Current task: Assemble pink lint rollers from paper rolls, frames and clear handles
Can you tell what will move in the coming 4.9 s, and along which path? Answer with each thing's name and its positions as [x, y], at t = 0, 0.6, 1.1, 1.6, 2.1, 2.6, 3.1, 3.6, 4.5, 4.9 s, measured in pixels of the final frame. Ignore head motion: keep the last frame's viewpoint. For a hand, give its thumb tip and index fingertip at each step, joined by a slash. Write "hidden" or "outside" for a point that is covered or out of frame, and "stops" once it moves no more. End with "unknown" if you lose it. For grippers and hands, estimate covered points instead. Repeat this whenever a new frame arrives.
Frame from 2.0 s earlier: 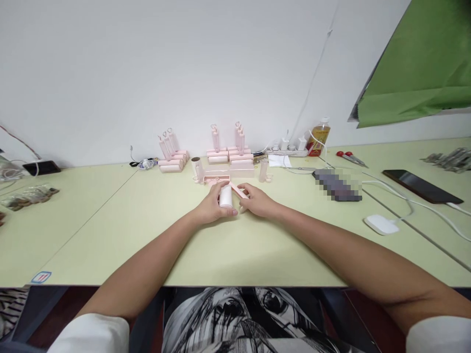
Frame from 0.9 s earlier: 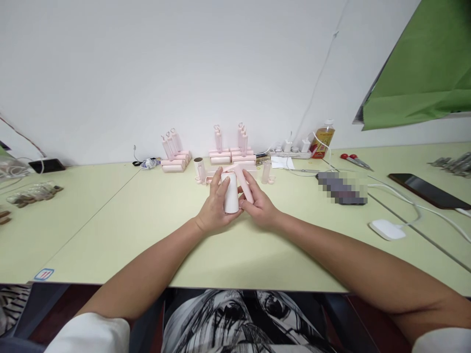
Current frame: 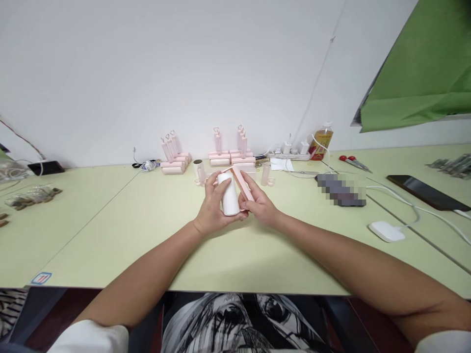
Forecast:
white paper roll: [229, 195] [228, 197] [232, 208] [232, 206] [233, 212] stops
pink roller frame: [244, 184] [240, 189] [239, 198] [239, 198] [241, 206] [242, 208] [242, 209] hidden hidden hidden
left hand: [247, 217]/[232, 179] [245, 220]/[233, 180] [245, 224]/[246, 196] [243, 213]/[238, 192] [245, 225]/[239, 209] [243, 218]/[239, 207] [241, 216]/[238, 208] [247, 225]/[243, 202] stops
right hand: [242, 206]/[240, 171] [238, 210]/[236, 174] [241, 215]/[231, 185] [236, 202]/[231, 190] [238, 209]/[233, 200] [242, 214]/[234, 202] [242, 213]/[235, 202] [241, 212]/[236, 204] [240, 210]/[239, 208] [239, 210]/[240, 210]

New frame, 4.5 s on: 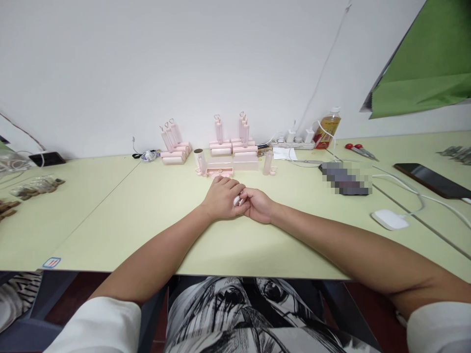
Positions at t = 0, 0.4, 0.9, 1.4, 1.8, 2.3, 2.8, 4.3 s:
white paper roll: [236, 201] [236, 200] [231, 191] [214, 193] [214, 194] [216, 199] [210, 203] [219, 205]
pink roller frame: hidden hidden [238, 188] [223, 194] [223, 196] [224, 202] [220, 201] [229, 203]
clear handle with heart loop: [268, 163] [268, 163] [268, 163] [269, 158] [266, 160] [243, 182] [235, 191] [236, 188]
left hand: [248, 204]/[245, 193] [250, 210]/[243, 193] [240, 196]/[237, 184] [224, 178]/[217, 172] [228, 181]/[220, 175] [231, 187]/[230, 178] [227, 188]/[229, 179] [228, 183]/[229, 176]
right hand: [241, 199]/[240, 197] [240, 199]/[241, 199] [242, 183]/[236, 190] [264, 175]/[262, 165] [265, 177]/[259, 171] [245, 192]/[239, 195] [243, 188]/[240, 184] [233, 186]/[235, 195]

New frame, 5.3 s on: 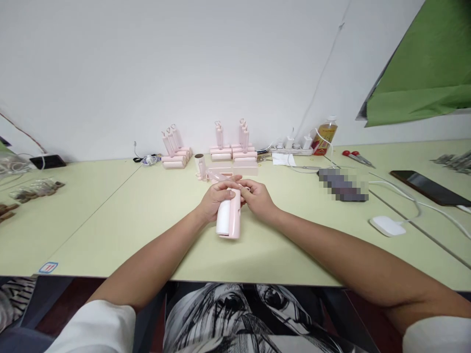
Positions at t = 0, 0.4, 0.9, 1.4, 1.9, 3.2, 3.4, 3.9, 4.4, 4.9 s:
white paper roll: [224, 215] [223, 213] [225, 218] [225, 218] [225, 218] [221, 206] [215, 194] [211, 189] stops
pink roller frame: [235, 214] [232, 214] [234, 218] [234, 218] [234, 218] [230, 208] [224, 194] [221, 188] stops
clear handle with heart loop: [230, 180] [235, 179] [234, 190] [238, 195] [239, 196] [253, 184] [252, 183] [245, 184] [243, 184] [245, 187]
left hand: [237, 195]/[237, 189] [229, 196]/[226, 189] [236, 195]/[230, 187] [240, 201]/[229, 201] [243, 200]/[231, 210] [228, 196]/[223, 189] [219, 183]/[223, 182] [215, 178]/[217, 176] [215, 177]/[215, 174] [224, 183]/[220, 177]
right hand: [236, 185]/[233, 187] [247, 183]/[248, 187] [244, 189]/[248, 194] [244, 180]/[244, 188] [244, 185]/[244, 192] [263, 171]/[265, 175] [265, 172]/[262, 175] [261, 178]/[257, 176] [257, 174]/[252, 177] [245, 189]/[242, 184]

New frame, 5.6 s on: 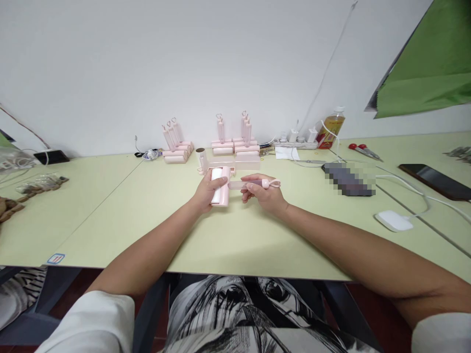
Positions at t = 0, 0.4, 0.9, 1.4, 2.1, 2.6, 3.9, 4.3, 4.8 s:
white paper roll: [216, 186] [222, 191] [231, 175] [235, 174] [239, 173] [237, 174] hidden hidden hidden
pink roller frame: [225, 186] [230, 191] [240, 174] [244, 160] [235, 174] [232, 178] [234, 143] [223, 147] [223, 150]
clear handle with heart loop: [249, 183] [255, 189] [262, 202] [252, 200] [242, 207] [240, 209] [232, 125] [222, 133] [222, 135]
clear pink roller cover: [248, 162] [248, 162] [248, 162] [264, 156] [245, 157] [244, 163] [235, 148] [223, 151] [223, 153]
left hand: [229, 179]/[223, 172] [236, 182]/[231, 176] [243, 143]/[248, 153] [257, 152]/[252, 150] [241, 151]/[241, 144] [242, 164]/[241, 162] [234, 118]/[226, 123] [224, 135]/[217, 133] [217, 146]/[207, 140]
right hand: [246, 185]/[242, 181] [244, 189]/[240, 186] [239, 195]/[235, 185] [245, 193]/[233, 183] [247, 197]/[229, 192] [245, 200]/[228, 194] [247, 189]/[239, 173] [241, 198]/[230, 186] [239, 197]/[229, 189]

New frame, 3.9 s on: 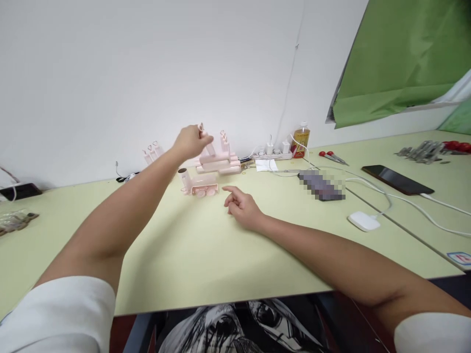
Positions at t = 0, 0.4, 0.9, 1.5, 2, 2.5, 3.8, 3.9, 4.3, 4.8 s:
pink roller frame: [214, 162] [206, 165] stops
clear handle with heart loop: [209, 146] [204, 152] stops
white paper roll: [184, 177] [184, 177] [184, 177] [184, 181] [184, 181] [183, 180] [240, 202] [240, 203] [235, 211] [232, 211]
pink round end cap: [210, 192] [210, 192] [210, 192] [210, 192] [210, 192] [210, 192] hidden hidden [220, 205] [213, 207]
left hand: [211, 139]/[204, 144] [207, 153]/[199, 152] [200, 164]/[190, 159] [189, 179]/[184, 174] [192, 178]/[186, 172] [191, 178]/[185, 173] [228, 210]/[217, 206] [221, 204]/[215, 201] [220, 212]/[224, 209] [219, 203]/[215, 198]
right hand: [231, 205]/[222, 190] [227, 214]/[215, 204] [225, 214]/[214, 207] [225, 214]/[215, 209] [225, 215]/[215, 209] [225, 215]/[215, 209] [234, 197]/[238, 200] [234, 200]/[239, 200] [229, 214]/[231, 207] [229, 219]/[226, 207]

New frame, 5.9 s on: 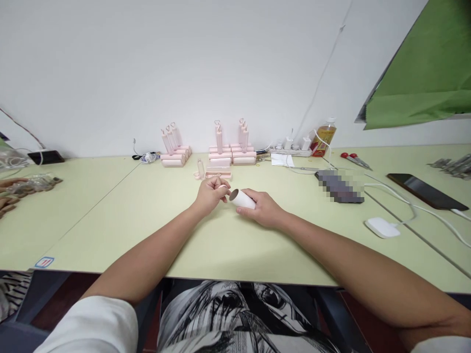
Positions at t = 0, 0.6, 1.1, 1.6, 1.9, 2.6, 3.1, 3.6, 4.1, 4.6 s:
pink round end cap: [226, 191] [230, 198] [229, 199] [230, 201] [235, 188] [241, 185] [236, 192] [236, 194] [236, 194] [239, 188]
left hand: [231, 190]/[217, 191] [239, 198]/[233, 195] [243, 204]/[235, 197] [243, 206]/[237, 198] [244, 203]/[241, 182] [245, 204]/[245, 180] [244, 206]/[246, 183] [244, 205]/[247, 188] [244, 205]/[248, 190] [243, 200]/[241, 179]
right hand: [238, 210]/[234, 197] [236, 217]/[229, 207] [234, 217]/[232, 210] [234, 217]/[230, 209] [236, 204]/[240, 202] [239, 200]/[241, 199] [238, 205]/[237, 206] [239, 206]/[236, 209] [239, 205]/[236, 210] [239, 198]/[237, 201]

